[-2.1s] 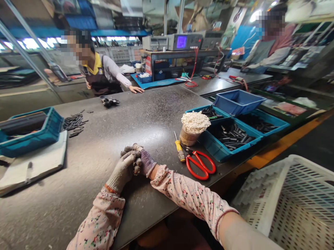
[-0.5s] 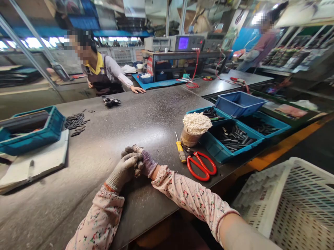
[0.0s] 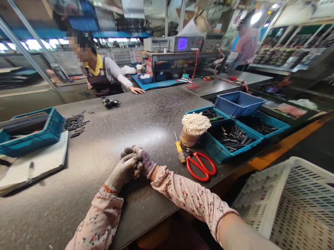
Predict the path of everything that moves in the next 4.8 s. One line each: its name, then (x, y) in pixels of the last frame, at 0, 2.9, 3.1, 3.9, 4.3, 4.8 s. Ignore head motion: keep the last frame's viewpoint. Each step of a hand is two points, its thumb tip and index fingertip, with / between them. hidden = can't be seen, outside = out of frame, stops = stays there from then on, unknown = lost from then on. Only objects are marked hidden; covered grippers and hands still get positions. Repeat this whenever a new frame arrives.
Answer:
right hand: (131, 147)/(125, 151) (135, 141)/(131, 144) stops

